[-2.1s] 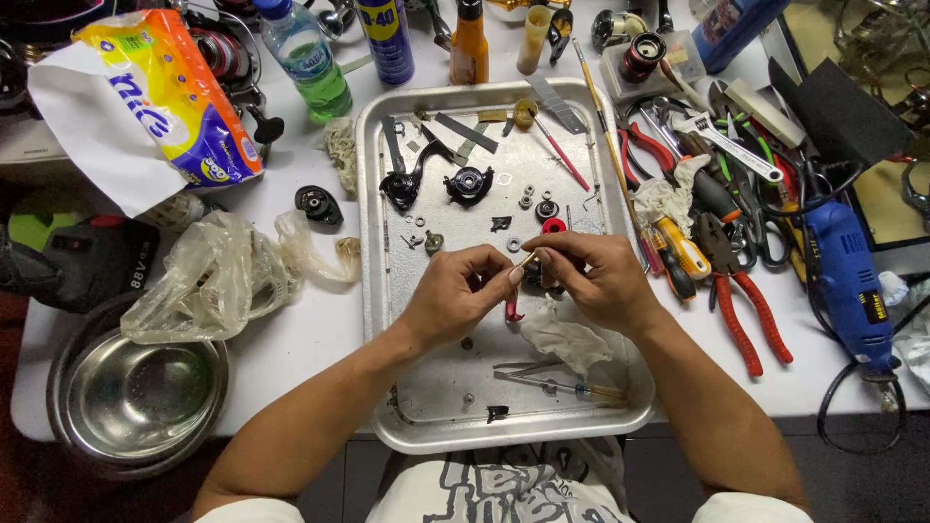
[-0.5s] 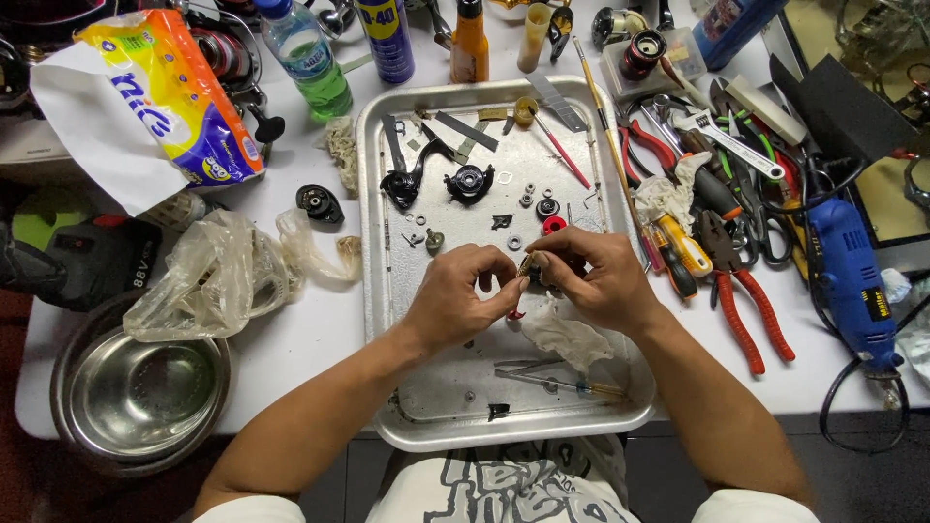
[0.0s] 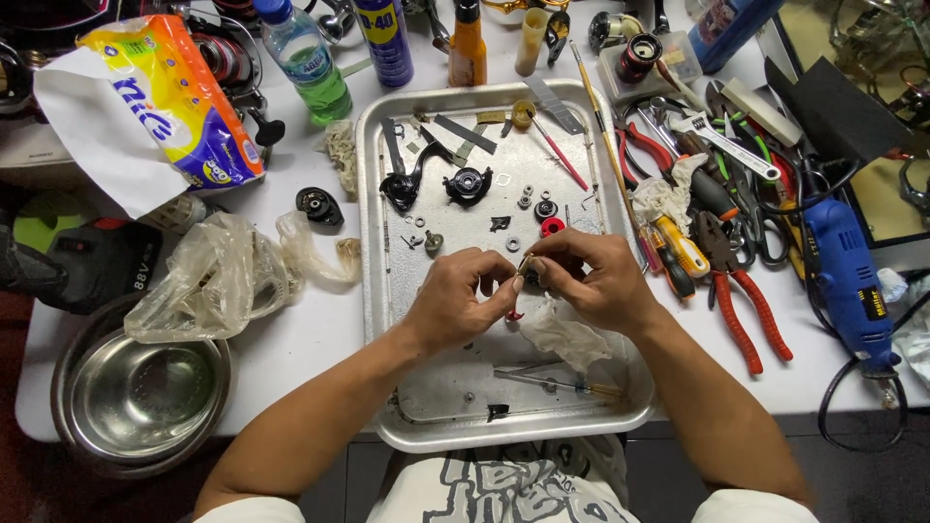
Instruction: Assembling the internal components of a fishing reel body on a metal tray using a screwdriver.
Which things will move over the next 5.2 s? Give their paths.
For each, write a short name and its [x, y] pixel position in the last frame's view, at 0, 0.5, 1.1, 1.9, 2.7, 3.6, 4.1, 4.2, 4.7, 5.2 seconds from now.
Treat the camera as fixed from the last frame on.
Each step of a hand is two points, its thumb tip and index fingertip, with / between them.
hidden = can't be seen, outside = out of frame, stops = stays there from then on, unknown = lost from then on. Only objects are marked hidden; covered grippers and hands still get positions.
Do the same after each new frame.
brass pinion shaft: [523, 266] [527, 263] [599, 207] [588, 213] [599, 241] [562, 284] [560, 241] [566, 239] [561, 244] [557, 247]
crumpled white tissue: [565, 337] [565, 337] [565, 337] [567, 279] [606, 320] [544, 331] stops
left hand: [521, 281]/[513, 289] [522, 277]/[525, 291] [542, 318]/[549, 294] [542, 289]/[541, 298] [467, 221]/[480, 198] [455, 231]/[461, 225] [492, 278]/[497, 255] [498, 289]/[504, 264] [513, 282]/[526, 260] [502, 287]/[518, 261]
right hand: [533, 261]/[525, 256] [536, 263]/[527, 241] [618, 207]/[608, 205] [605, 213]/[594, 213] [622, 242]/[615, 233] [574, 279]/[572, 270] [575, 233]/[569, 233] [578, 233]/[574, 231] [570, 242]/[567, 244] [572, 239]/[564, 240]

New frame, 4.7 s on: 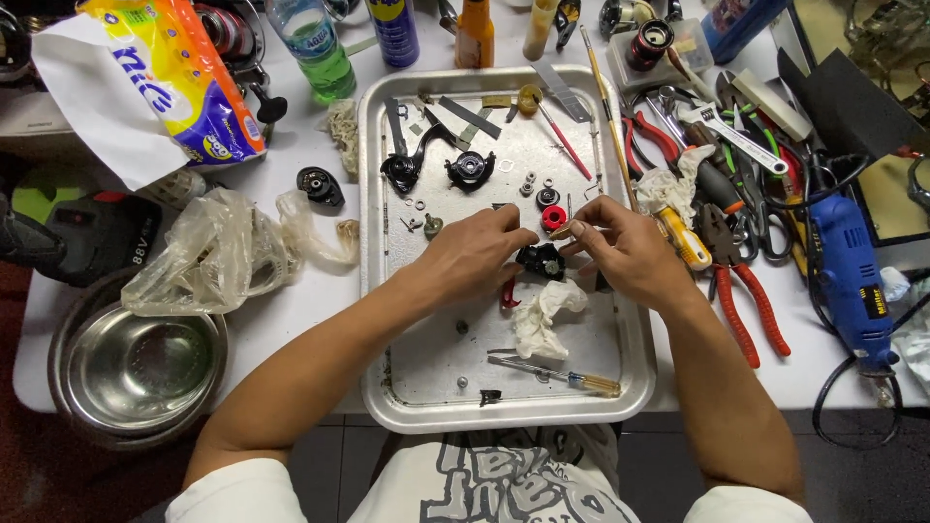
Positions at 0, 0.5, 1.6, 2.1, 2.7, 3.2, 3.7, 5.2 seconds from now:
brass pinion shaft: [562, 231] [559, 234] [546, 236] [543, 221] [509, 235] stops
black reel body: [541, 261] [531, 262] [506, 253] [484, 253] stops
left hand: [513, 269]/[527, 247] [502, 272]/[518, 247] [492, 233]/[503, 200] [484, 237]/[488, 193] [481, 246]/[494, 195] [465, 226]/[489, 194] [461, 234]/[487, 194] [478, 262]/[495, 206]
right hand: [572, 229]/[569, 232] [574, 226]/[566, 227] [566, 227]/[555, 235] [557, 216]/[551, 214] [523, 230]/[519, 224] [513, 230]/[508, 219] [508, 232]/[501, 224] [516, 236]/[510, 233]

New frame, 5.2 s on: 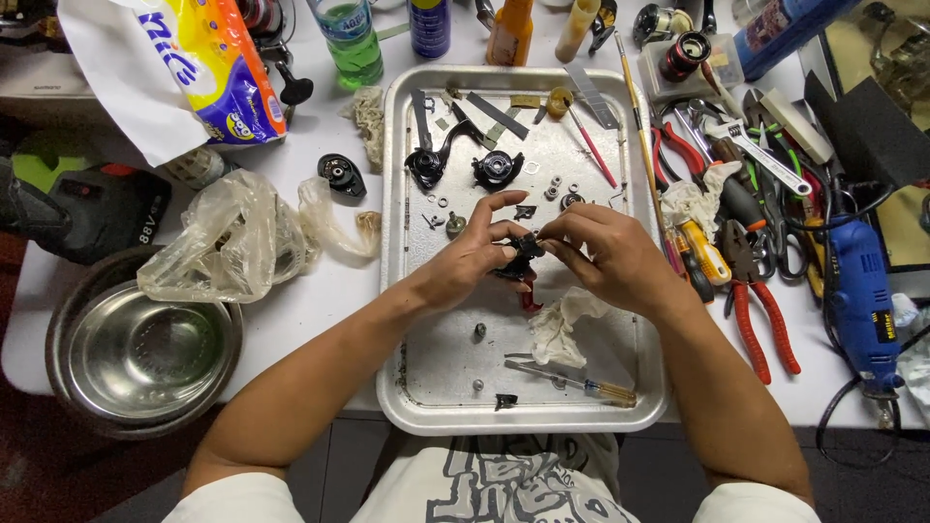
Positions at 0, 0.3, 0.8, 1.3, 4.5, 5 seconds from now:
left hand: [514, 266]/[531, 209] [513, 265]/[533, 207] [518, 278]/[532, 203] [535, 288]/[534, 247] [537, 278]/[540, 242] [532, 271]/[533, 235]
right hand: [549, 241]/[543, 237] [550, 247]/[545, 239] [540, 243]/[543, 252] [537, 249]/[548, 269] [671, 297]/[638, 303] unknown

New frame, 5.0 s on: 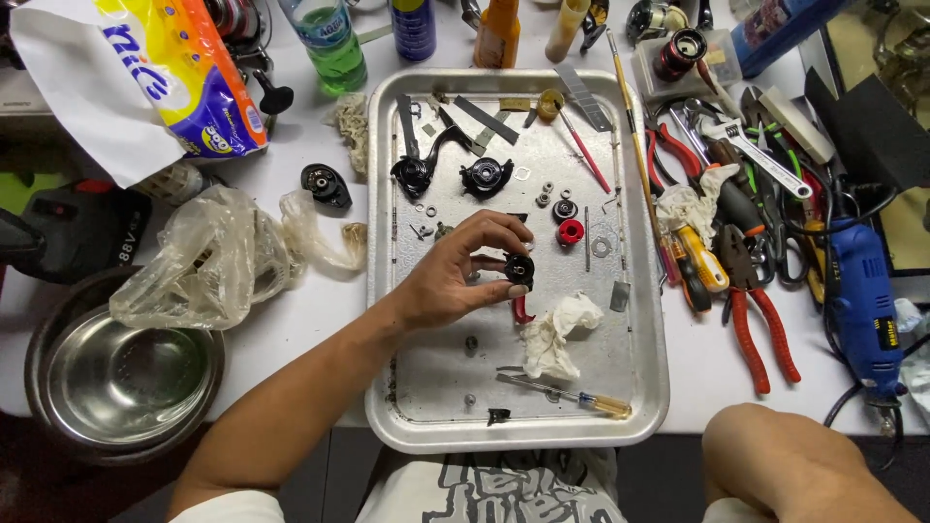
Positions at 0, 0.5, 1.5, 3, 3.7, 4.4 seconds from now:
brass pinion shaft: hidden hidden hidden [551, 222] [533, 247] [524, 251]
black reel body: [517, 270] [515, 269] [494, 230] [493, 251] [493, 298] [493, 298]
left hand: [523, 290]/[525, 252] [522, 288]/[524, 250] [502, 251]/[500, 214] [509, 271]/[507, 239] [519, 297]/[518, 264] [510, 261]/[511, 254]

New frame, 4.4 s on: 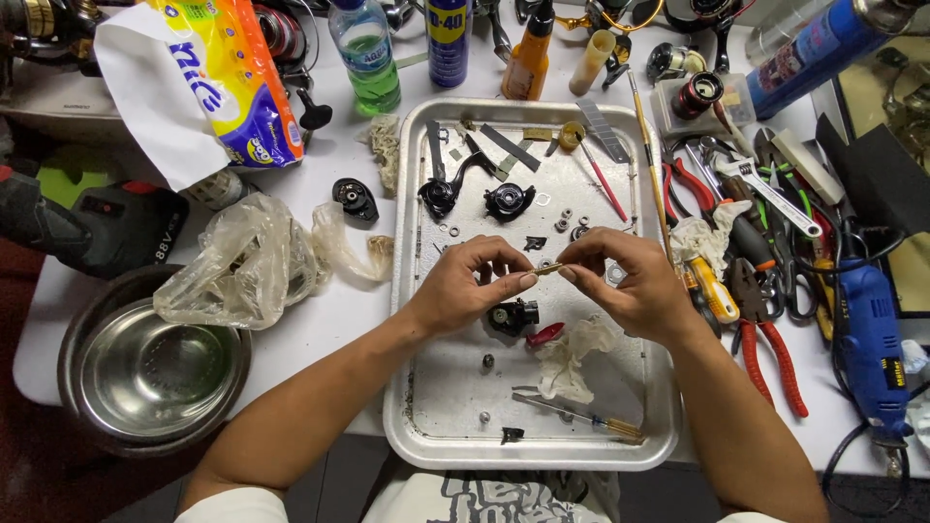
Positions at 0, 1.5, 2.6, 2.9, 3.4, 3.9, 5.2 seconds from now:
brass pinion shaft: [545, 270] [526, 238] [522, 234] stops
thin red-handled brush: [603, 180] [616, 105] [628, 98] [608, 244] [606, 257] [590, 273] [587, 267]
left hand: [532, 279]/[532, 272] [511, 253]/[512, 251] [510, 246]/[511, 244] [513, 244]/[512, 244] [514, 245]/[514, 247] [517, 247]/[514, 249] [514, 245]/[507, 243]
right hand: [564, 268]/[561, 260] [609, 113]/[610, 95] [612, 112]/[605, 113] [588, 238]/[580, 231] [585, 252]/[575, 245] [572, 265]/[562, 259] [570, 265]/[556, 253]

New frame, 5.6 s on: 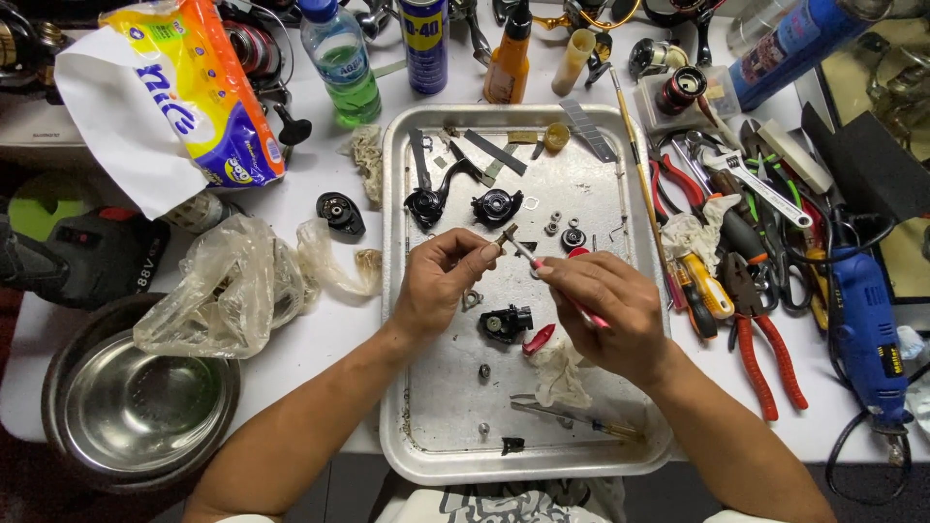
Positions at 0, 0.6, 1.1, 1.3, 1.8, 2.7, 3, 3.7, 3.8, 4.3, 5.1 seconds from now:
brass pinion shaft: [504, 237] [503, 237] [504, 238] [502, 236] [503, 236] [513, 255] [512, 251] [512, 252] [509, 251] [495, 229] [504, 239]
thin red-handled brush: [561, 285] [560, 291] [578, 278] [560, 292] [601, 272] [573, 290] [570, 288] [573, 290] [578, 287] [620, 179] [584, 139]
left hand: [495, 247]/[497, 256] [487, 240]/[497, 255] [488, 243]/[498, 258] [487, 242]/[497, 257] [499, 254]/[493, 253] [503, 264]/[498, 264] [502, 262]/[497, 263] [504, 264]/[497, 264] [503, 264]/[496, 264] [490, 245]/[480, 245] [499, 252]/[490, 255]
right hand: [552, 284]/[537, 272] [555, 290]/[536, 280] [570, 282]/[550, 270] [559, 292]/[538, 280] [587, 271]/[575, 260] [560, 280]/[544, 275] [559, 284]/[547, 280] [561, 282]/[551, 280] [567, 278]/[555, 276] [630, 217]/[606, 183] [586, 160]/[594, 156]

